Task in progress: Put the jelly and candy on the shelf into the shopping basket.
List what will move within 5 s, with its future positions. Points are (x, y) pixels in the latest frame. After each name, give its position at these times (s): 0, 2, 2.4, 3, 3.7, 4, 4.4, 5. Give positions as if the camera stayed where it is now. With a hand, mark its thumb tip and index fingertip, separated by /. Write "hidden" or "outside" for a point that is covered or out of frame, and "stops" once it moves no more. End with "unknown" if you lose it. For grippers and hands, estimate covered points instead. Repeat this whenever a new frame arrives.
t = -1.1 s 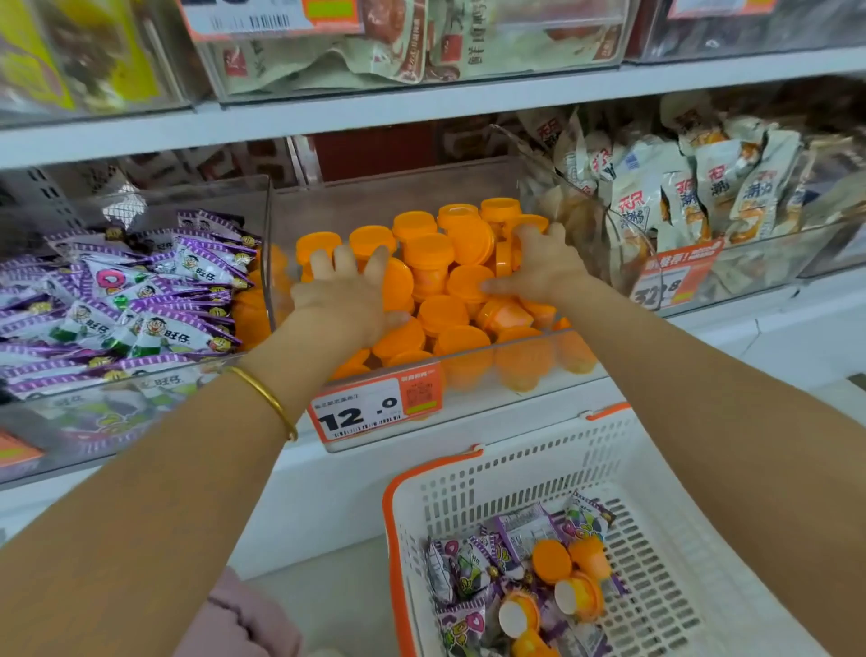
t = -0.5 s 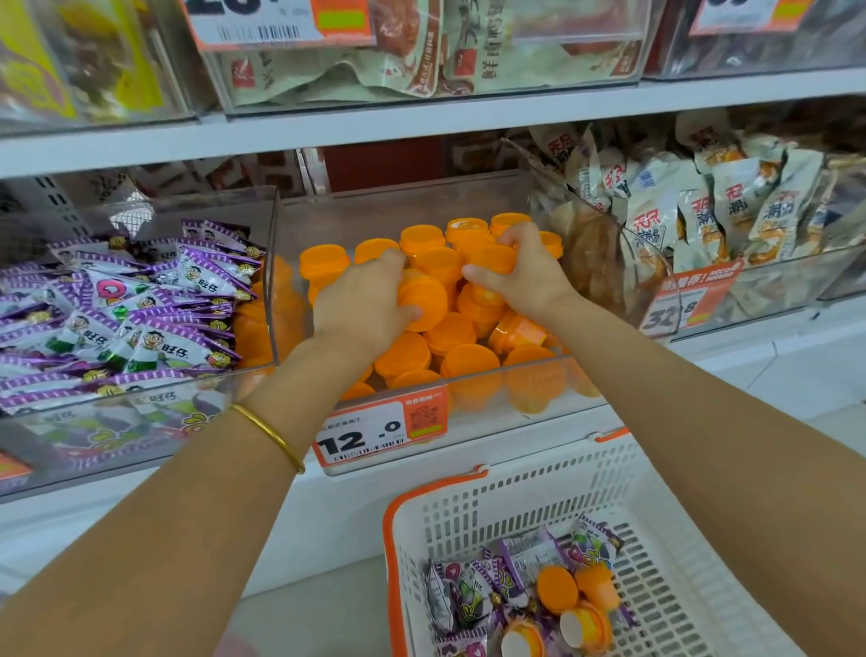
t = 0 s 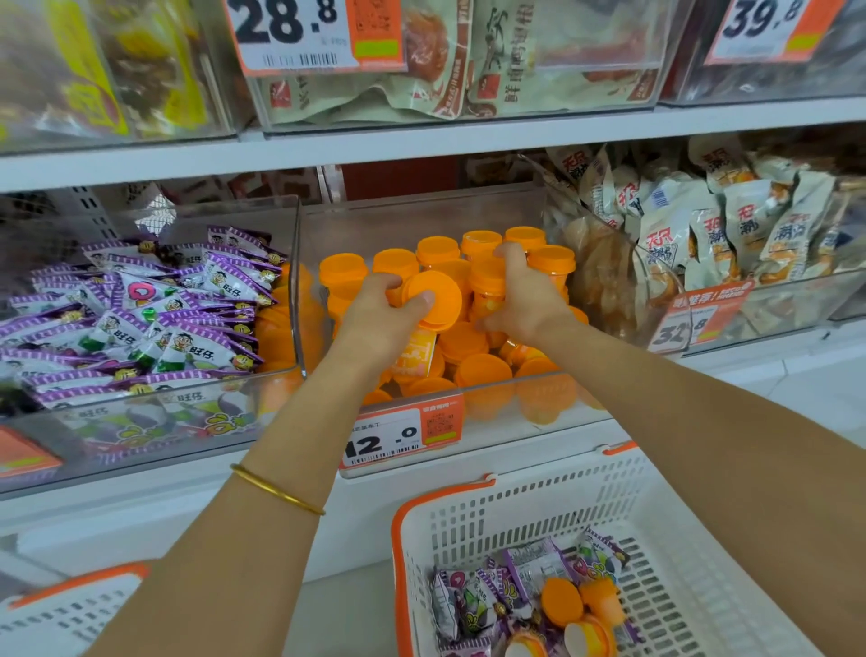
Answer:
orange jelly cups: (451, 272) (451, 272) (451, 272) (466, 279) (537, 301) (581, 645) outside hidden
orange jelly cups: hidden (503, 326) (497, 328) (495, 320) (638, 302) (614, 585) outside hidden
orange jelly cups: hidden hidden hidden hidden hidden (404, 283) (404, 283) (434, 270)

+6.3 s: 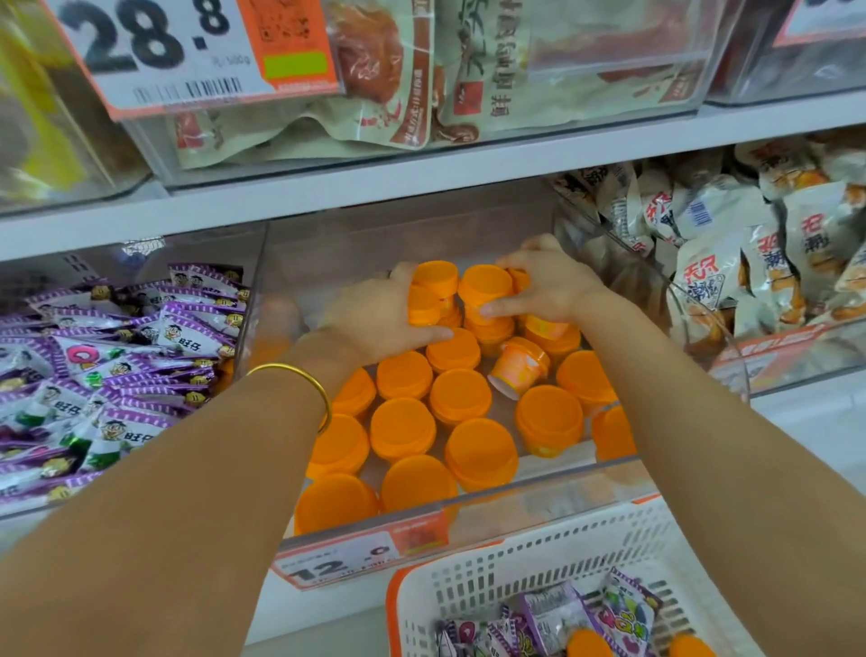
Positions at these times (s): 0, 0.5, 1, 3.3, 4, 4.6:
orange jelly cups: (428, 294) (433, 296) (452, 272) hidden hidden hidden
orange jelly cups: (492, 291) (491, 292) (525, 274) hidden hidden hidden
orange jelly cups: (403, 427) (403, 427) (403, 427) (409, 392) (419, 410) (412, 405)
orange jelly cups: (518, 367) (518, 367) (518, 367) (495, 361) (467, 383) (467, 381)
left hand: (452, 328)/(417, 258) (456, 337)/(443, 253) (476, 338)/(454, 219) (444, 420)/(402, 362) (440, 424)/(387, 383) (422, 418)/(378, 381)
right hand: (482, 311)/(493, 261) (477, 311)/(488, 263) (504, 320)/(521, 236) (478, 388)/(496, 342) (465, 401)/(473, 348) (443, 414)/(463, 346)

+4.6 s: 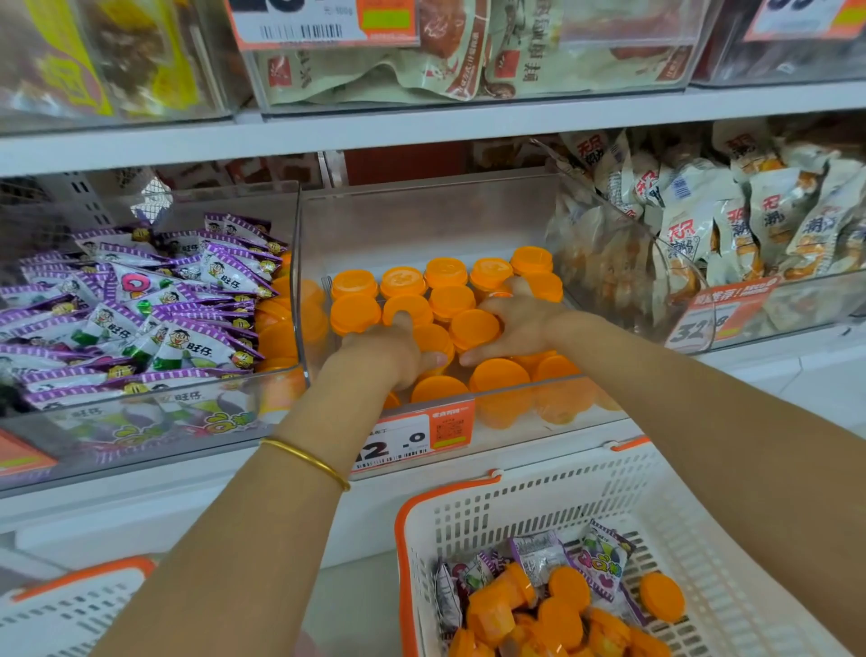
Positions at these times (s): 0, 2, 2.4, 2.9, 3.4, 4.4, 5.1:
orange jelly cups: (428, 347) (541, 610) hidden hidden hidden hidden hidden
orange jelly cups: (476, 329) (601, 616) hidden hidden hidden hidden hidden
orange jelly cups: (407, 313) (407, 313) (407, 313) (420, 310) (431, 319) (442, 295) (469, 320)
orange jelly cups: hidden (549, 287) (549, 287) (531, 281) (538, 306) (542, 315) (521, 305)
left hand: (441, 352)/(399, 325) (555, 633)/(552, 570) (591, 396)/(610, 374) (452, 328)/(397, 275) (459, 334)/(421, 282) (468, 253)/(436, 261) (511, 279)/(483, 277)
right hand: (456, 354)/(472, 302) (607, 630)/(625, 590) (620, 445)/(604, 424) (496, 299)/(513, 245) (489, 300)/(495, 256) (497, 294)/(509, 256) (491, 279)/(493, 258)

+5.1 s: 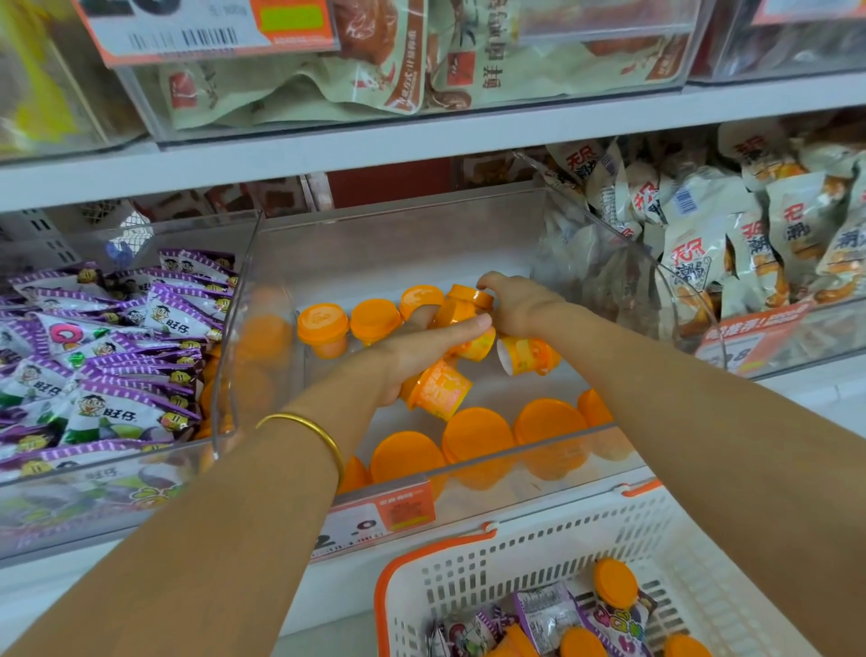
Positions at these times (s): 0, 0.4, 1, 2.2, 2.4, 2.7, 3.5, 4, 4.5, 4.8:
orange jelly cups: (448, 359) (443, 362) (437, 328) outside outside hidden hidden hidden hidden hidden
orange jelly cups: (511, 335) (510, 335) (535, 282) outside outside hidden hidden hidden hidden hidden
orange jelly cups: (386, 463) (386, 463) (386, 463) (386, 463) (386, 463) (386, 463) (386, 446) (390, 408) (391, 395) (391, 391)
orange jelly cups: (551, 433) (551, 433) (551, 433) (551, 433) (551, 433) (551, 433) (540, 418) (508, 414) (487, 397) (484, 392)
left hand: (491, 314)/(465, 308) (486, 331)/(471, 317) (483, 293)/(466, 285) outside/(560, 627) outside/(558, 608) (629, 554)/(625, 492) (403, 460)/(394, 427) (421, 391)/(354, 373) (414, 382)/(362, 356) (419, 405)/(380, 346)
right hand: (476, 308)/(479, 284) (461, 306)/(475, 311) (508, 254)/(512, 212) outside/(623, 644) (623, 653)/(633, 622) (743, 529)/(733, 492) (519, 438)/(560, 418) (463, 410)/(480, 350) (442, 418)/(470, 330) (453, 433)/(475, 335)

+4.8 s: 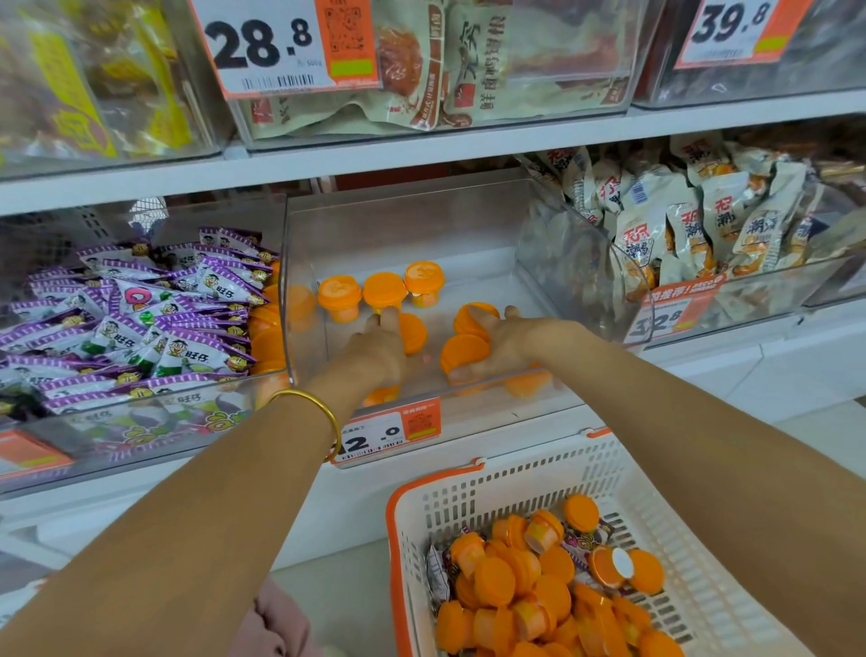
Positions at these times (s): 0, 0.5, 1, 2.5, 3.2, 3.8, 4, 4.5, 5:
orange jelly cups: (401, 347) (414, 350) (404, 344) (442, 271) (540, 566) (517, 579) hidden hidden hidden
orange jelly cups: (476, 345) (469, 339) (472, 340) (532, 233) (603, 546) (566, 595) hidden hidden hidden
left hand: (425, 356)/(391, 311) (432, 362)/(420, 315) (422, 348)/(397, 310) (480, 263)/(459, 216) (575, 577)/(552, 520) (526, 582)/(517, 522) (541, 471)/(538, 417) (369, 303)/(349, 277) (358, 310)/(347, 278)
right hand: (453, 376)/(470, 302) (479, 367)/(453, 315) (479, 376)/(467, 330) (529, 231)/(553, 190) (607, 549)/(630, 501) (570, 559)/(579, 543) (547, 492)/(537, 487) (408, 299)/(415, 273) (379, 313)/(397, 281)

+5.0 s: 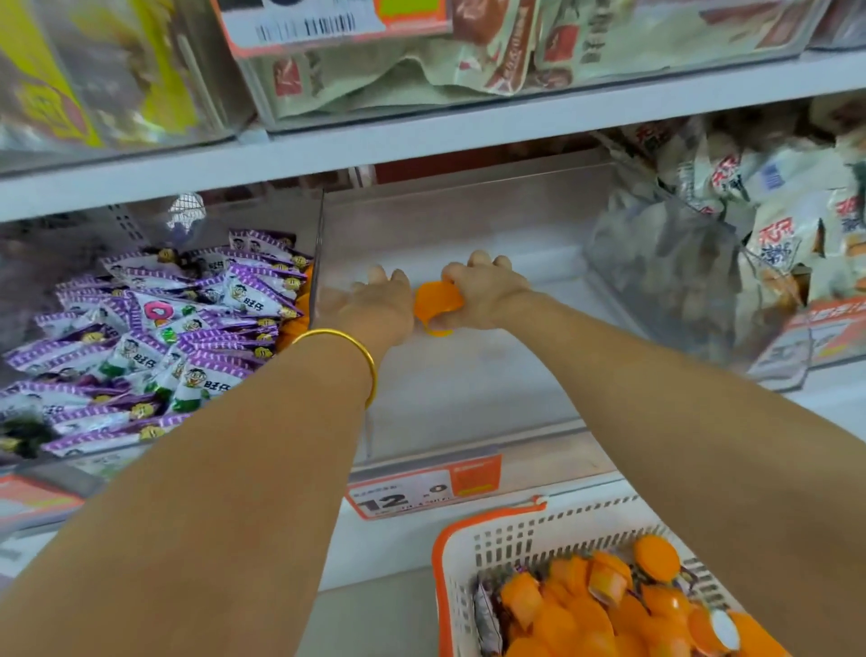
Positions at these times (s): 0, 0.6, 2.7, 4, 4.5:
orange jelly cup: (436, 306) (459, 312) hidden hidden hidden
clear plastic bin: (521, 332) (521, 332) (521, 332) (518, 308) (504, 318)
left hand: (403, 322)/(390, 285) (441, 351)/(428, 312) outside/(402, 631) (284, 390)/(306, 355) (202, 371)/(206, 338)
right hand: (427, 328)/(447, 288) (455, 334)/(465, 287) (493, 653)/(500, 627) (447, 319)/(482, 369) (411, 319)/(426, 348)

